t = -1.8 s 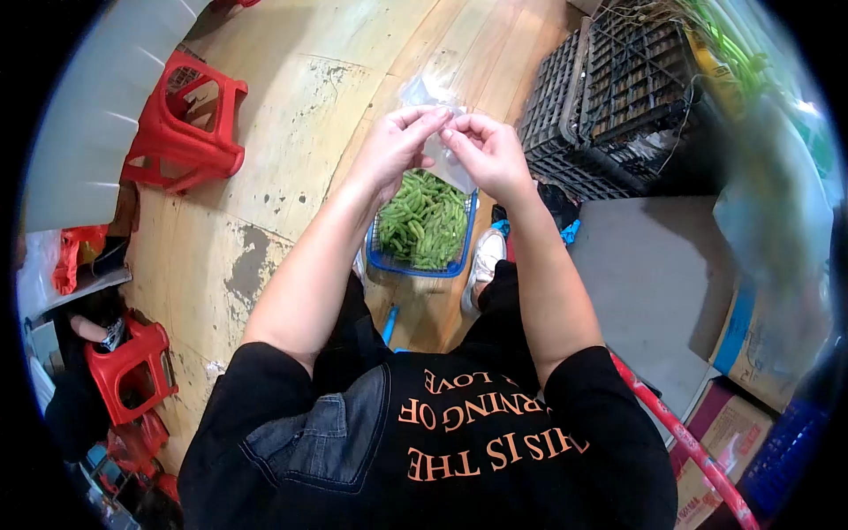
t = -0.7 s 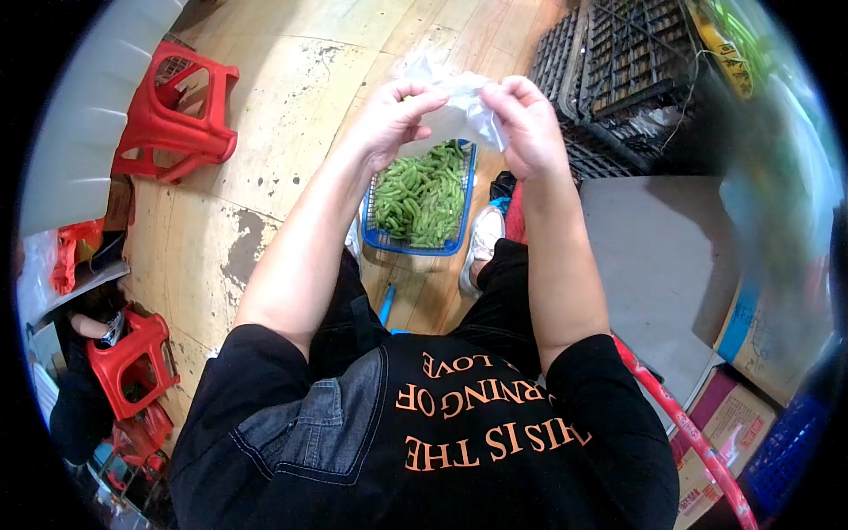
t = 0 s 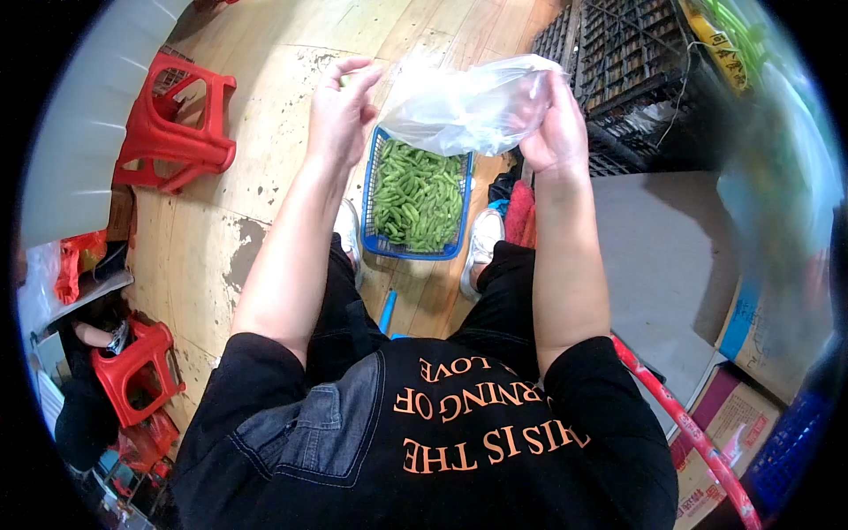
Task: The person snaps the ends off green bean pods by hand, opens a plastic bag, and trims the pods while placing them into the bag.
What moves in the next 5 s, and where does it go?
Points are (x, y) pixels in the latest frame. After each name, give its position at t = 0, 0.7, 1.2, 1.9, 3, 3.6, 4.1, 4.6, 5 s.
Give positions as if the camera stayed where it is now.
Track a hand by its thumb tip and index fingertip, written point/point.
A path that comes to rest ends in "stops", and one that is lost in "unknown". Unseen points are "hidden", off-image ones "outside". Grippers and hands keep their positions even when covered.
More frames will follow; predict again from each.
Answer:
clear plastic bag: (464, 109) (439, 90) (408, 137) (426, 127) (415, 171) (393, 208) (390, 219) stops
small green bean pod: (343, 82) (414, 123) (401, 128) (402, 144) hidden hidden hidden hidden hidden
left hand: (380, 70)/(375, 65) (414, 82)/(437, 87) (386, 83)/(410, 91) (397, 90)/(391, 104) (411, 217)/(423, 206) (386, 279)/(401, 254) (370, 283)/(374, 262) (380, 246)/(384, 239) (374, 233)/(384, 227)
right hand: (556, 75)/(536, 71) (403, 158)/(385, 138) (448, 109)/(430, 100) (475, 92)/(465, 87) (456, 152)/(433, 145) (428, 227)/(421, 227) (455, 182)/(454, 181) (428, 183)/(423, 181) (413, 175)/(404, 169)

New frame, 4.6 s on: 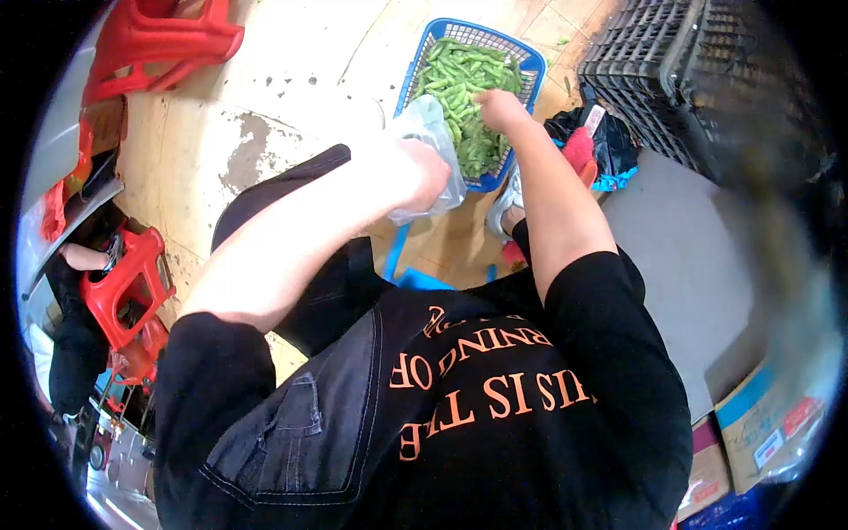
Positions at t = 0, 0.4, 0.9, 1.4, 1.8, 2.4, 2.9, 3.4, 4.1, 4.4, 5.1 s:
clear plastic bag: (429, 148) (426, 141) (439, 192) stops
green bean pod: hidden hidden (509, 75) (550, 201) (571, 189) (556, 138) (556, 141) (561, 146) (558, 141) (553, 136) (575, 146)
left hand: (421, 190)/(426, 178) (418, 175)/(431, 165) (458, 125)/(460, 119) (538, 213)/(526, 199) (557, 189)/(545, 177) (555, 146)/(535, 134) (553, 164)/(551, 140) (565, 158)/(552, 141) (559, 137)/(535, 121) (550, 129)/(527, 115) (561, 109)/(560, 129)
right hand: (485, 106)/(478, 101) (467, 91)/(456, 81) (517, 83)/(515, 74) (563, 235)/(560, 214) (579, 241)/(588, 216) (559, 173)/(565, 158) (551, 160)/(555, 144) (560, 169)/(564, 160) (567, 172)/(572, 169) (567, 176)/(565, 171) (597, 192)/(602, 187)

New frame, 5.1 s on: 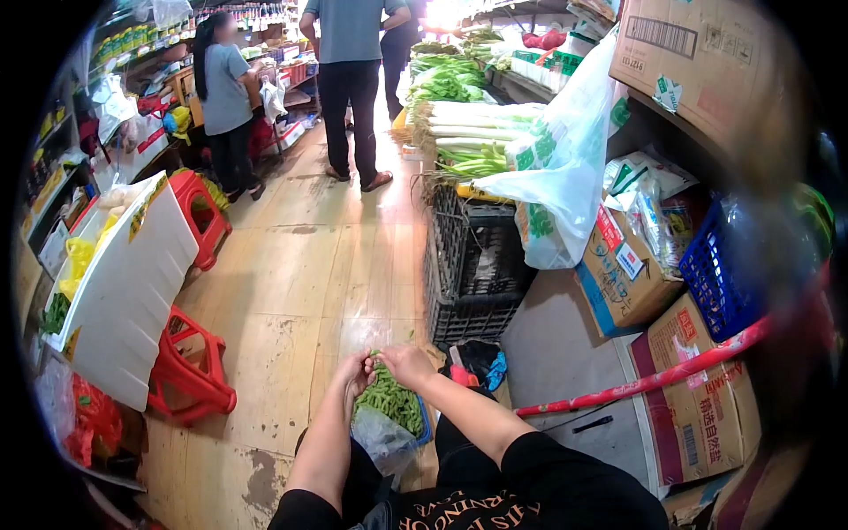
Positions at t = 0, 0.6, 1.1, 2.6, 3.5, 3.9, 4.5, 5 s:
green bean pod: (374, 354) (403, 332) (387, 352) (389, 363) (392, 364) (391, 365) (396, 371) (389, 368)
left hand: (369, 349)/(372, 355) (377, 353)/(379, 355) (377, 357)/(383, 354) (393, 368)/(389, 365) (394, 370)/(394, 370) stops
right hand: (383, 357)/(388, 356) (404, 331)/(404, 336) (391, 355)/(389, 346) (392, 359)/(389, 360) (396, 360)/(394, 363) (395, 366)/(391, 365) stops

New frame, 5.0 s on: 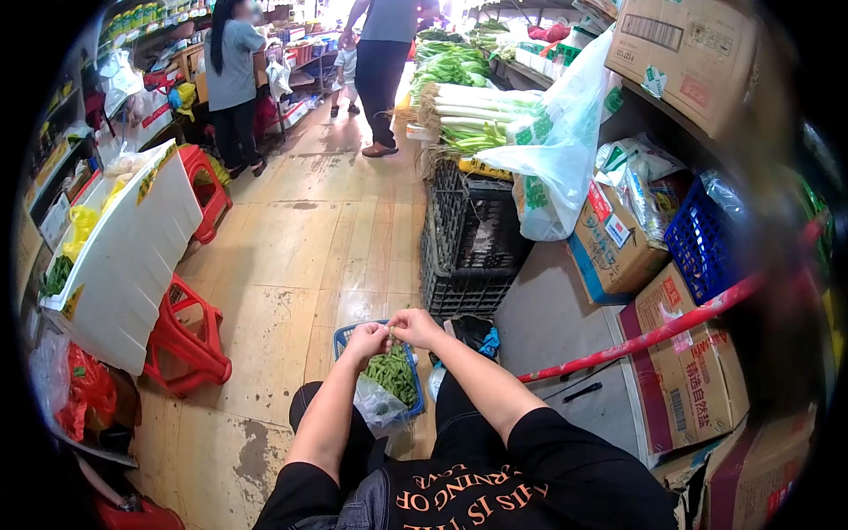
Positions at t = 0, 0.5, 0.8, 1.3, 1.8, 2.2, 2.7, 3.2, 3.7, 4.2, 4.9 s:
green bean pod: (388, 327) (387, 326) (387, 323) (391, 325) (397, 317) (377, 304) (367, 298) (357, 292) (358, 286) stops
left hand: (389, 327)/(391, 335) (386, 324)/(388, 331) (386, 322)/(389, 329) (389, 327)/(390, 337) (391, 324)/(392, 331) (370, 297)/(373, 304) (363, 291)/(367, 287) (356, 292)/(356, 286) (353, 288)/(354, 285) (347, 284)/(349, 285) (348, 282)/(350, 281)
right hand: (393, 330)/(391, 328) (393, 327)/(389, 324) (393, 325)/(390, 321) (395, 327)/(394, 323) (404, 310)/(395, 309) (377, 295)/(376, 299) (412, 295)/(415, 293) (384, 273)/(385, 269) (365, 285)/(364, 284) stops

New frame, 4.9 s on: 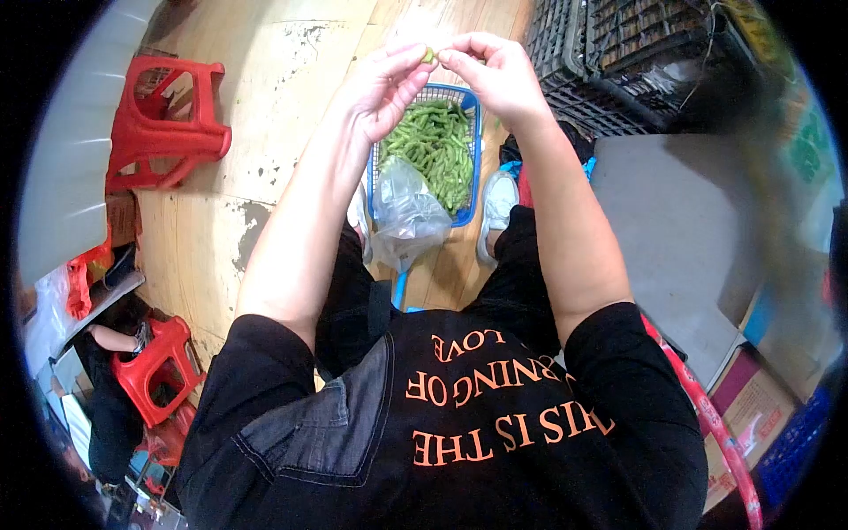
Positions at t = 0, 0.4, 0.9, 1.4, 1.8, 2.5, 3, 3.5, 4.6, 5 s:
green bean pod: (428, 56) (436, 61) (438, 69) (443, 59) (447, 56) stops
left hand: (415, 50)/(421, 46) (424, 56)/(433, 50) (429, 64)/(435, 51) (434, 57)/(434, 50) (449, 67)/(446, 56) (448, 68)/(445, 59) (447, 68)/(446, 59) (448, 68)/(448, 57) (440, 56)/(447, 54) (432, 52)/(446, 56)
right hand: (442, 58)/(442, 54) (484, 39)/(483, 38) (527, 62)/(521, 57) (450, 57)/(449, 56) (453, 58)/(446, 50) (455, 55)/(441, 47) (457, 56)/(444, 48) (454, 53)/(447, 46) (461, 51)/(451, 47) (461, 49)/(450, 44)

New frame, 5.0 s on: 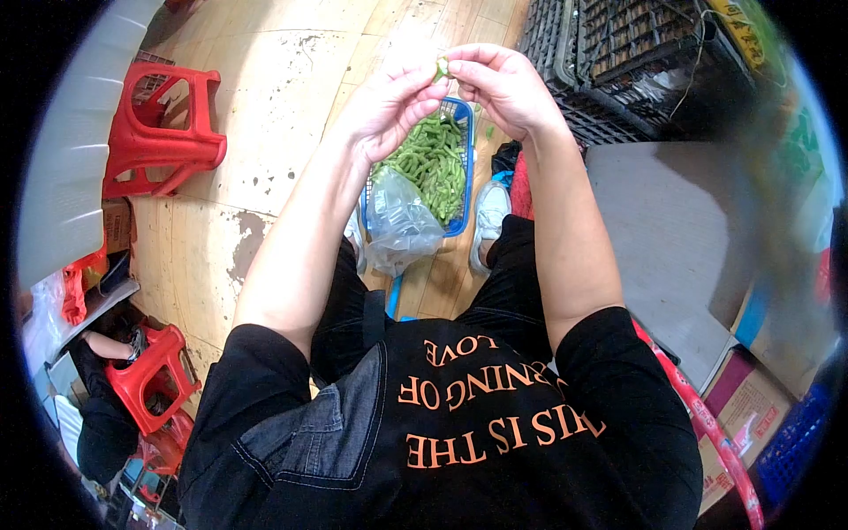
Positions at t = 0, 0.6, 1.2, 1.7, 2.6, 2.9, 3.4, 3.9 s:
left hand: (425, 66)/(440, 69) (442, 84)/(436, 70) (437, 74)/(442, 65) (434, 70)/(440, 65) (425, 70)/(437, 71) (437, 82)/(442, 78) (470, 188)/(474, 181) (464, 175)/(458, 161)
right hand: (454, 63)/(444, 58) (448, 65)/(441, 60) (458, 58)/(445, 53) (455, 65)/(442, 54) (446, 67)/(436, 55) (558, 34)/(554, 25) (647, 77)/(648, 66) (657, 71)/(658, 64)

